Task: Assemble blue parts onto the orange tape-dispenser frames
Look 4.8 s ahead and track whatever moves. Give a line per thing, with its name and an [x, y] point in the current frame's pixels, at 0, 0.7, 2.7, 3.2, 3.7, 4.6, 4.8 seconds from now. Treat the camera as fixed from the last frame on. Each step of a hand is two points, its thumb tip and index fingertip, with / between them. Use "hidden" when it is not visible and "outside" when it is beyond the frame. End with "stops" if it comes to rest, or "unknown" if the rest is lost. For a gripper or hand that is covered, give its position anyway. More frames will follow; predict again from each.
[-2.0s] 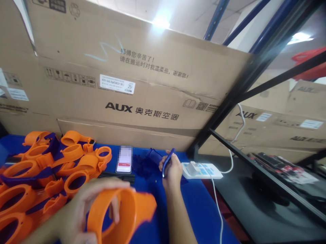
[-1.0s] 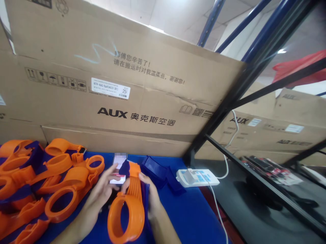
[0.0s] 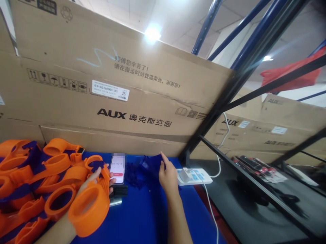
orange tape-dispenser frame: [106, 203] [100, 208] hidden [102, 206] [102, 213] [107, 203] [107, 202]
blue plastic side cover: [155, 163] [149, 165] [137, 174] [168, 209] [176, 179] [170, 178] [170, 178]
small blue plastic guard: [102, 169] [106, 168] hidden [108, 169] [111, 173] [112, 170] [116, 175]
right hand: [163, 161]/[160, 152] [149, 166]/[152, 158] [144, 181]/[143, 165] [166, 211]/[174, 206] [175, 180]/[184, 182] [117, 172]/[117, 161] [119, 178]/[120, 162]

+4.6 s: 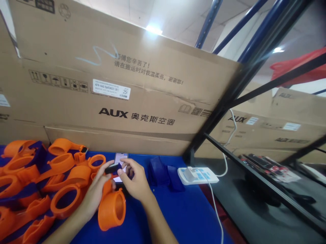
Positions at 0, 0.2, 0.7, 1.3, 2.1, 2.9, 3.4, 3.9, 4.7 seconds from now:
small blue plastic guard: [115, 169] [119, 174] [117, 176] [118, 176] [116, 170] [116, 171] [116, 170] [120, 175] [126, 174]
left hand: [113, 173]/[111, 161] [117, 173]/[115, 162] [116, 172]/[115, 166] [116, 172]/[116, 169] [110, 172]/[111, 169] [113, 170]/[110, 171] [114, 170]/[111, 170] [118, 171]/[116, 168] [115, 171]/[118, 169]
right hand: [120, 171]/[119, 160] [122, 177]/[123, 161] [120, 179]/[118, 170] [121, 179]/[118, 171] [123, 179]/[118, 166] [121, 185]/[118, 165] [120, 184]/[118, 166] [120, 180]/[120, 165] [127, 175]/[120, 172]

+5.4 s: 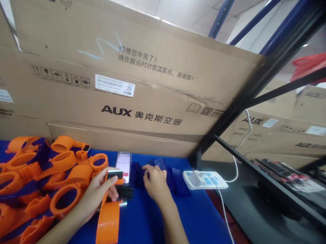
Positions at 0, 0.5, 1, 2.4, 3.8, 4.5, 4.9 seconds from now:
orange tape-dispenser frame: [108, 212] [109, 211] hidden [94, 201] [93, 191] [94, 193] [94, 194]
black roller: [115, 175] [115, 175] [127, 172] hidden [126, 187] [127, 204] hidden
serrated metal blade: [115, 170] [116, 170] hidden [103, 160] [85, 156] [87, 158] [89, 157]
right hand: [149, 174]/[142, 168] [123, 175]/[125, 179] [133, 174]/[135, 177] [137, 171]/[131, 170] [136, 182]/[134, 185] [122, 208]/[121, 210] [127, 184]/[125, 186]

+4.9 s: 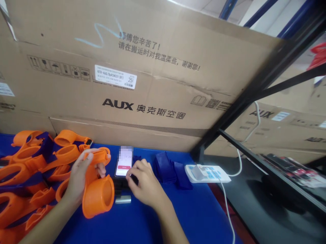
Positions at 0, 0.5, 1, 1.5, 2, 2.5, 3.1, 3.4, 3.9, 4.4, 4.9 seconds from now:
orange tape-dispenser frame: [97, 186] [109, 203] [110, 178] [131, 154] [89, 151] [71, 158] stops
serrated metal blade: [92, 150] [115, 164] [119, 173] [123, 182] hidden hidden [101, 202] stops
orange tape-dispenser frame: [70, 138] [70, 138] [70, 138] [70, 138] [70, 138] [70, 138] [70, 138] [67, 134] [86, 132] [135, 169] [131, 182]
blue plastic side cover: hidden hidden hidden hidden hidden hidden hidden hidden [100, 141] [146, 171] [143, 166]
small blue plastic guard: hidden hidden hidden hidden hidden hidden hidden hidden [99, 122] [143, 144] [136, 162]
black roller: [89, 142] [89, 142] [89, 142] [89, 142] hidden hidden hidden hidden hidden hidden [134, 149]
left hand: [95, 153]/[100, 151] [112, 162]/[120, 167] unknown
right hand: [130, 176]/[128, 179] [126, 173]/[125, 175] [112, 204]/[119, 162] [133, 163]/[140, 148] [87, 160]/[96, 140] [116, 162]/[112, 155] [134, 166]/[128, 163] [131, 169]/[126, 164] [133, 169]/[129, 162] [153, 165]/[157, 146] [141, 159]/[134, 163]

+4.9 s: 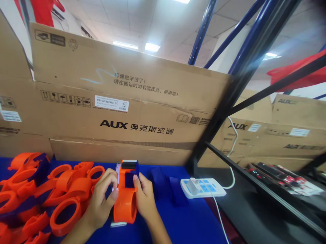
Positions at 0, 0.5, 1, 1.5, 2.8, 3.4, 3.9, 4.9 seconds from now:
orange tape-dispenser frame: [125, 199] [117, 210] [111, 212] [107, 213] [117, 212] [120, 211] [118, 212] [122, 206]
blue plastic side cover: [137, 182] [126, 186] [126, 182] [140, 180] hidden hidden hidden hidden
small blue plastic guard: [129, 178] [119, 185] [118, 184] [117, 171] [125, 183] [127, 182] [128, 184] [125, 175]
black roller: [129, 165] [117, 172] [115, 173] [109, 170] [122, 177] [122, 177] [122, 178] hidden
serrated metal blade: [129, 161] [117, 168] [116, 168] [109, 167] [122, 172] [122, 173] [122, 174] hidden
left hand: [118, 187]/[117, 186] [120, 175]/[120, 169] [115, 174]/[116, 165] [112, 172]/[114, 169] [124, 179]/[123, 175] [125, 178]/[125, 173] [124, 178]/[125, 174] [123, 175]/[127, 177]
right hand: [135, 174]/[128, 179] [125, 181]/[122, 181] [125, 181]/[119, 186] [139, 176]/[136, 173] [138, 178]/[136, 170] [130, 184]/[129, 183] [130, 185]/[129, 192] [130, 185]/[127, 175]

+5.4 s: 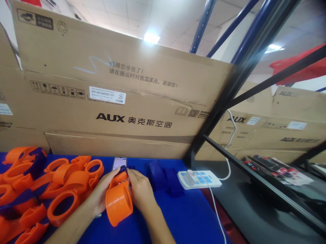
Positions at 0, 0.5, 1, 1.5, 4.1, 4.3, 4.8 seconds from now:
orange tape-dispenser frame: [119, 199] [119, 200] [115, 207] [111, 208] [85, 189] [96, 191] [112, 211]
small blue plastic guard: [123, 169] [122, 169] [125, 177] [144, 164] hidden hidden hidden
black roller: hidden hidden [121, 172] [120, 172] [112, 194] hidden hidden
serrated metal blade: hidden hidden [120, 169] [119, 169] hidden [103, 156] [121, 173]
right hand: [128, 179]/[124, 168] [129, 177]/[124, 167] [127, 180]/[124, 168] [144, 165]/[141, 164] [111, 192]/[109, 189] [125, 176]/[120, 176] [127, 173]/[126, 174]

